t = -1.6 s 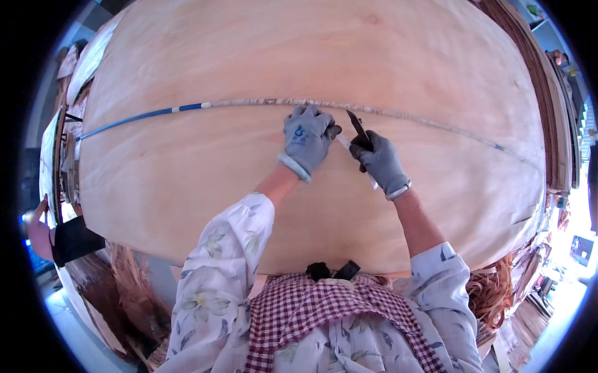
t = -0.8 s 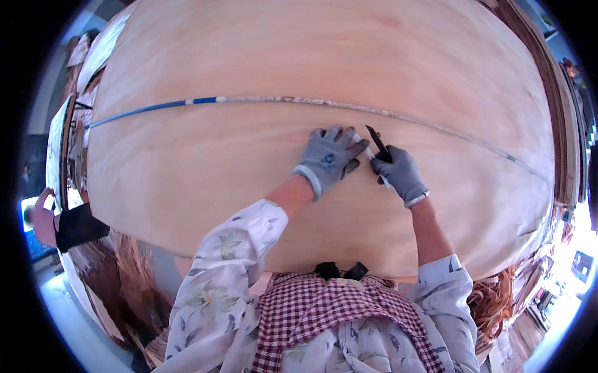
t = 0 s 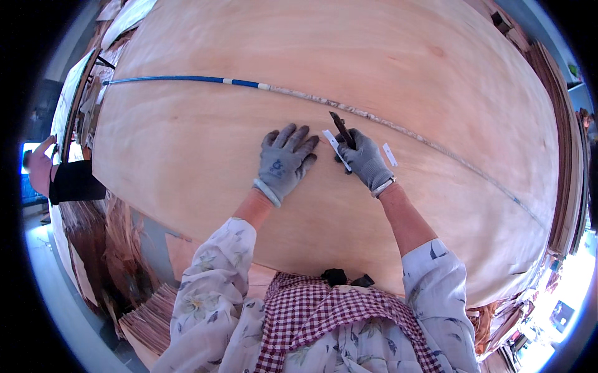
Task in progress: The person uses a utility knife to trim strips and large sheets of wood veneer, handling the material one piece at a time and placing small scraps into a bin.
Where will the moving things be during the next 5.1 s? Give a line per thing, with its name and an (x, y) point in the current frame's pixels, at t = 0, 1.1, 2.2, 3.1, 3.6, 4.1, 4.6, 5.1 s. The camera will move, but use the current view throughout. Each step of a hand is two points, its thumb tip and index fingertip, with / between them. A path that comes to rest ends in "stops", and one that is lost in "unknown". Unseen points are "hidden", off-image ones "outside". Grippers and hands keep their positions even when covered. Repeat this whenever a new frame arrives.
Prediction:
black utility knife: (343, 131) (375, 234) (113, 195) (119, 123) hidden hidden hidden (127, 40)
short white tape strip: (336, 150) (344, 259) (102, 208) (108, 129) hidden hidden hidden (118, 34)
left hand: (311, 158)/(314, 139) (286, 253)/(292, 239) (67, 267)/(66, 262) (70, 188)/(70, 183) (76, 157)/(76, 155) (80, 117)/(82, 115) (97, 67)/(100, 65) (115, 42)/(119, 41)
right hand: (338, 146)/(340, 143) (363, 249)/(367, 239) (115, 206)/(118, 201) (114, 123)/(122, 110) (112, 104)/(121, 101) (96, 87)/(103, 81) (109, 64)/(115, 61) (125, 42)/(128, 42)

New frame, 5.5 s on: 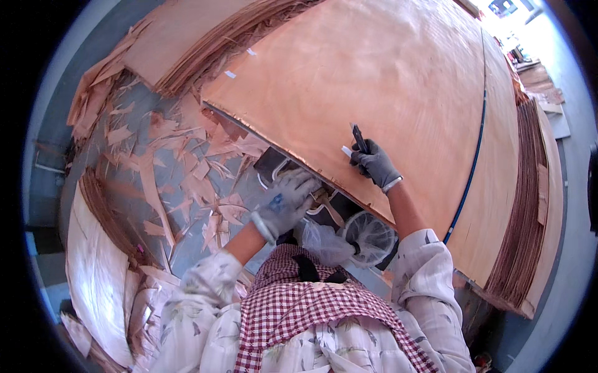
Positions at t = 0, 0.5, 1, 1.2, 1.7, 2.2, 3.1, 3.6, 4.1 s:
black utility knife: (360, 140) (412, 180) (440, 239) (431, 232) (418, 272) hidden hidden hidden hidden
long blue and white pole: (485, 84) (485, 84) (485, 84) (485, 84) (486, 99) (488, 101) (192, 20) (271, 8) (391, 281)
large taped veneer sheet: (392, 93) (392, 93) (392, 93) (401, 81) (435, 83) (445, 90) (443, 107) (443, 94) (475, 157)
left hand: (310, 201)/(314, 180) (340, 181)/(350, 163) (219, 118)/(217, 116) (220, 99)/(218, 102) (349, 137)/(348, 133) (380, 168)/(395, 168) (407, 176)/(424, 146) (377, 109)/(373, 99) (384, 206)/(384, 184)
right hand: (352, 154)/(354, 153) (405, 189)/(408, 180) (436, 243)/(439, 243) (428, 237)/(433, 239) (413, 276)/(405, 272) (398, 303)/(398, 305) (335, 293)/(337, 283) (335, 287)/(336, 282) (411, 325)/(420, 307)

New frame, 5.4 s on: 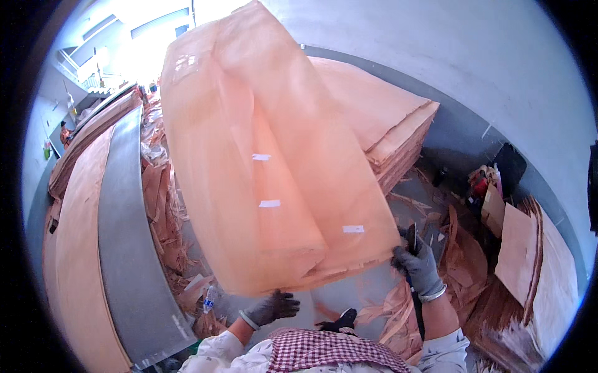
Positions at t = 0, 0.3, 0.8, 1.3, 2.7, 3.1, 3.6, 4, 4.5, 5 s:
black utility knife: (412, 240) (449, 176) (438, 122) (424, 108) (416, 107) (425, 119) (435, 133) (437, 129) (435, 124) (434, 117)
long blue and white pole: (418, 312) (456, 223) (444, 147) (432, 123) (429, 119) (429, 125) (428, 132) (429, 127) (429, 123) (433, 119)
large taped veneer sheet: (294, 140) (356, 112) (371, 82) (372, 81) (372, 78) (376, 85) (375, 90) (382, 84) (381, 84) (387, 82)
large plain veneer sheet: (206, 186) (282, 142) (324, 106) (344, 97) (346, 98) (345, 103) (268, 165) stops
left hand: (278, 288)/(291, 292) (288, 237)/(298, 232) (333, 168)/(333, 167) (360, 139)/(354, 138) (346, 164)/(345, 167) (350, 185)/(342, 190) (393, 124)/(388, 125) (397, 118)/(391, 120) (398, 125)/(396, 126) (400, 117)/(397, 117)
right hand: (399, 251)/(399, 235) (440, 182)/(437, 175) (434, 129)/(431, 127) (422, 112)/(418, 111) (415, 110)/(412, 108) (423, 121)/(421, 119) (433, 137)/(433, 137) (435, 133)/(436, 133) (434, 127)/(436, 127) (433, 122)/(436, 122)

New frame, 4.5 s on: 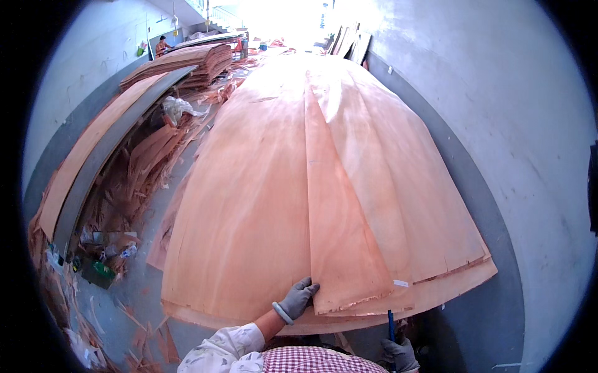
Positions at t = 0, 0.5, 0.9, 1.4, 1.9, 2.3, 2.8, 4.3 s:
black utility knife: (400, 334) (409, 325) (328, 347) (183, 318) (109, 248) (76, 230) (70, 216) (62, 246)
long blue and white pole: (391, 324) (398, 328) (309, 360) (181, 371) (103, 299) (72, 271) (64, 247) (59, 245)
large taped veneer sheet: (369, 182) (364, 185) (290, 181) (194, 179) (125, 160) (92, 165) (82, 163) (86, 204)
left hand: (318, 285)/(324, 280) (299, 284)/(305, 277) (204, 293)/(211, 286) (123, 291)/(131, 286) (79, 255)/(85, 252) (60, 244)/(63, 241) (54, 230)/(57, 228) (59, 225)/(61, 225)
right hand: (386, 339)/(392, 342) (392, 333)/(397, 337) (310, 354)/(314, 357) (176, 319)/(186, 330) (107, 252)/(112, 260) (76, 236)/(79, 239) (69, 220)/(71, 224) (60, 249)/(62, 251)

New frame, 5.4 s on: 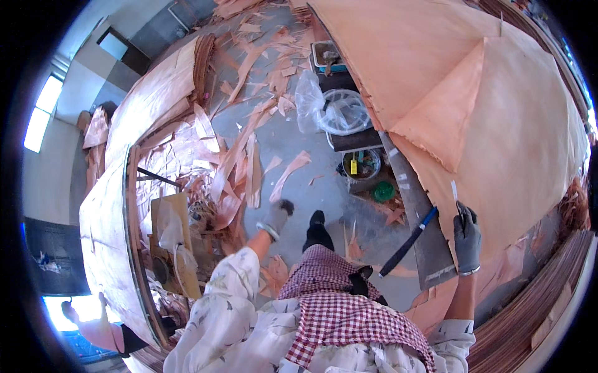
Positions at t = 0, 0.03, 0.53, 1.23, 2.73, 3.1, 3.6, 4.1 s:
black utility knife: (462, 215) (459, 212) (451, 213) (447, 170) (346, 89) (353, 92) (353, 101) (353, 94)
clear plastic bag: (309, 103) (309, 103) (309, 103) (289, 97) (344, 127) (327, 109) (319, 119) (323, 120)
long white tape strip: hidden hidden hidden hidden (315, 134) (305, 104) stops
left hand: (283, 211)/(290, 207) (282, 200)/(289, 196) (295, 119)/(298, 117) (281, 111)/(282, 115) (334, 138)/(339, 133) (301, 109)/(310, 114) (285, 98)/(285, 102) (290, 118)/(292, 120)
right hand: (459, 218)/(460, 205) (459, 215)/(459, 203) (447, 212)/(453, 205) (439, 169)/(444, 161) (340, 95)/(343, 94) (344, 99)/(347, 97) (346, 106)/(349, 102) (344, 99)/(347, 98)

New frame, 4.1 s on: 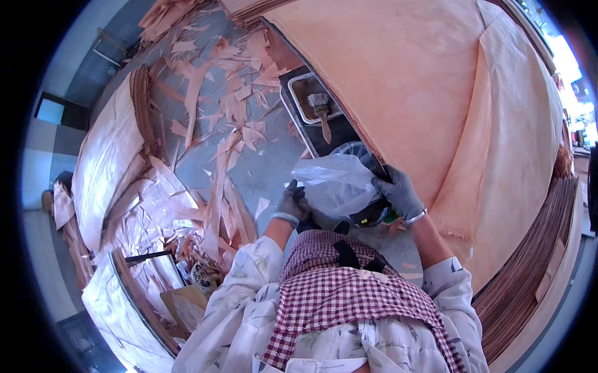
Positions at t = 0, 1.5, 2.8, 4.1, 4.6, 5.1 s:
black utility knife: (381, 171) hidden (330, 123) (202, 134) (194, 142) (201, 125)
clear plastic bag: (336, 185) (331, 197) (310, 173) hidden hidden hidden
long white tape strip: (313, 170) (448, 138) (391, 160) (179, 220) (239, 224) (207, 207)
curved veneer scrap: (192, 96) (192, 96) (192, 96) (192, 96) (192, 96) (191, 119)
left hand: (296, 188)/(301, 192) (350, 166)/(354, 161) (307, 99)/(309, 100) (170, 250)/(171, 252) (240, 240)/(244, 242) (199, 235)/(199, 237)

